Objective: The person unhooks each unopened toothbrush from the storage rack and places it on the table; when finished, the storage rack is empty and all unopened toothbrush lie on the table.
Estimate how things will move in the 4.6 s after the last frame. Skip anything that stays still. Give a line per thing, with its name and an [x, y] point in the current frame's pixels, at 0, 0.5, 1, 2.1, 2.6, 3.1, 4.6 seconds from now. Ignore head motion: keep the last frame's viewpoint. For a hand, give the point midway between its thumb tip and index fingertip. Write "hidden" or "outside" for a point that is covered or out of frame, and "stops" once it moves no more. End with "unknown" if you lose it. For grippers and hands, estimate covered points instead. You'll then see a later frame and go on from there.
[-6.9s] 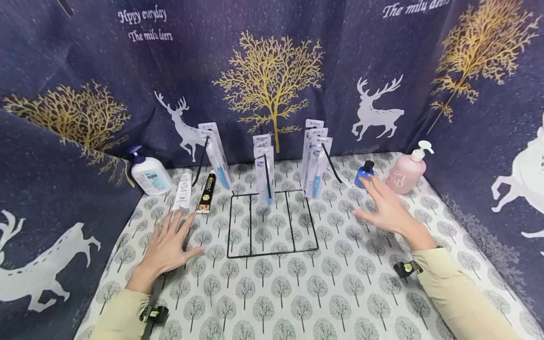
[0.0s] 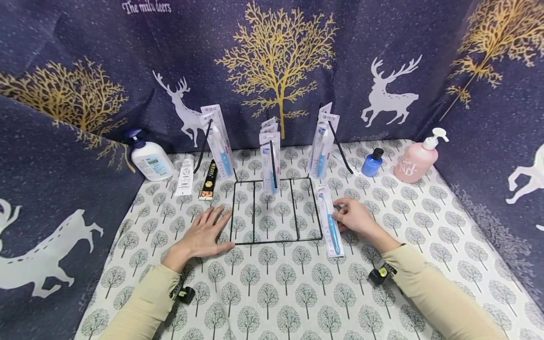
packaged blue toothbrush: [323, 147] [323, 147] [323, 147] [320, 149] [322, 155] [324, 159] [339, 186]
right hand: [332, 211] [333, 207] [330, 172] [327, 151] [331, 149] [333, 151] [351, 182]

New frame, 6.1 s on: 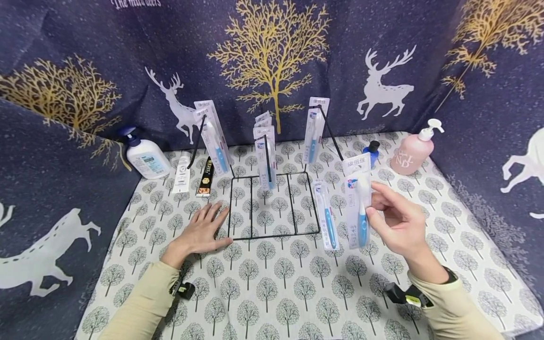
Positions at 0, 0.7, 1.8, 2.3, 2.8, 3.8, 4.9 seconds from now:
packaged blue toothbrush: [358, 202] [365, 193] [349, 207] [346, 210] [344, 212] stops
right hand: [371, 199] [376, 183] [351, 193] [348, 195] [346, 197] [345, 198] [342, 186]

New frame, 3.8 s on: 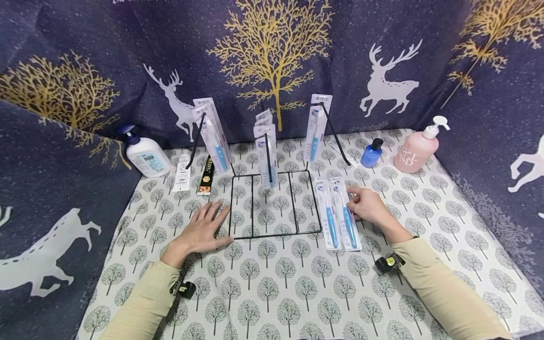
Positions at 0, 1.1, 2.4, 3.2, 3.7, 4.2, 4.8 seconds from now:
packaged blue toothbrush: [317, 130] [317, 130] [316, 130] [316, 138] [318, 141] [321, 147] [327, 160]
right hand: [347, 197] [345, 185] [318, 136] [324, 136] [325, 137] [328, 144] [336, 156]

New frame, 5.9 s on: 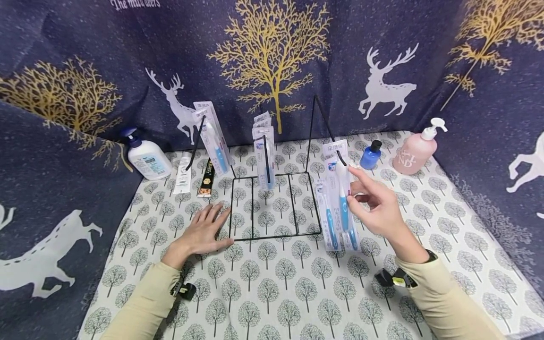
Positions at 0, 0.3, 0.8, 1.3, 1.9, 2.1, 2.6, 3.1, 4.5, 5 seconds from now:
packaged blue toothbrush: [339, 187] [350, 194] [367, 210] hidden [391, 205] [385, 205] [380, 211] [375, 213] [365, 212] [346, 199]
right hand: [350, 185] [354, 192] [365, 210] [389, 201] [385, 190] [382, 191] [377, 197] [372, 201] [364, 202] [364, 200]

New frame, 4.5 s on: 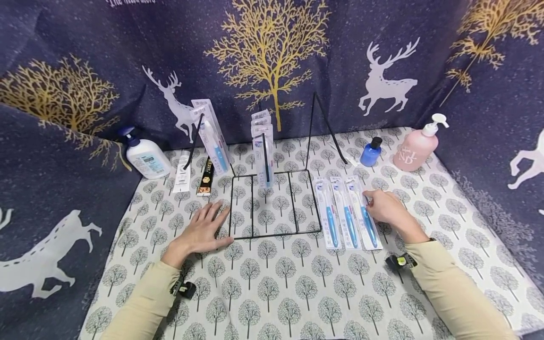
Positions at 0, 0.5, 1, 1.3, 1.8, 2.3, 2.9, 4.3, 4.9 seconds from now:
packaged blue toothbrush: [364, 213] [342, 201] stops
packaged blue toothbrush: [264, 158] [264, 158] [264, 158] [264, 158] [264, 158] [264, 158] [261, 161] [267, 168] [270, 185]
right hand: [365, 200] [365, 198] [337, 181] [314, 177] [287, 167] [276, 164] [267, 163] [274, 161] [278, 178]

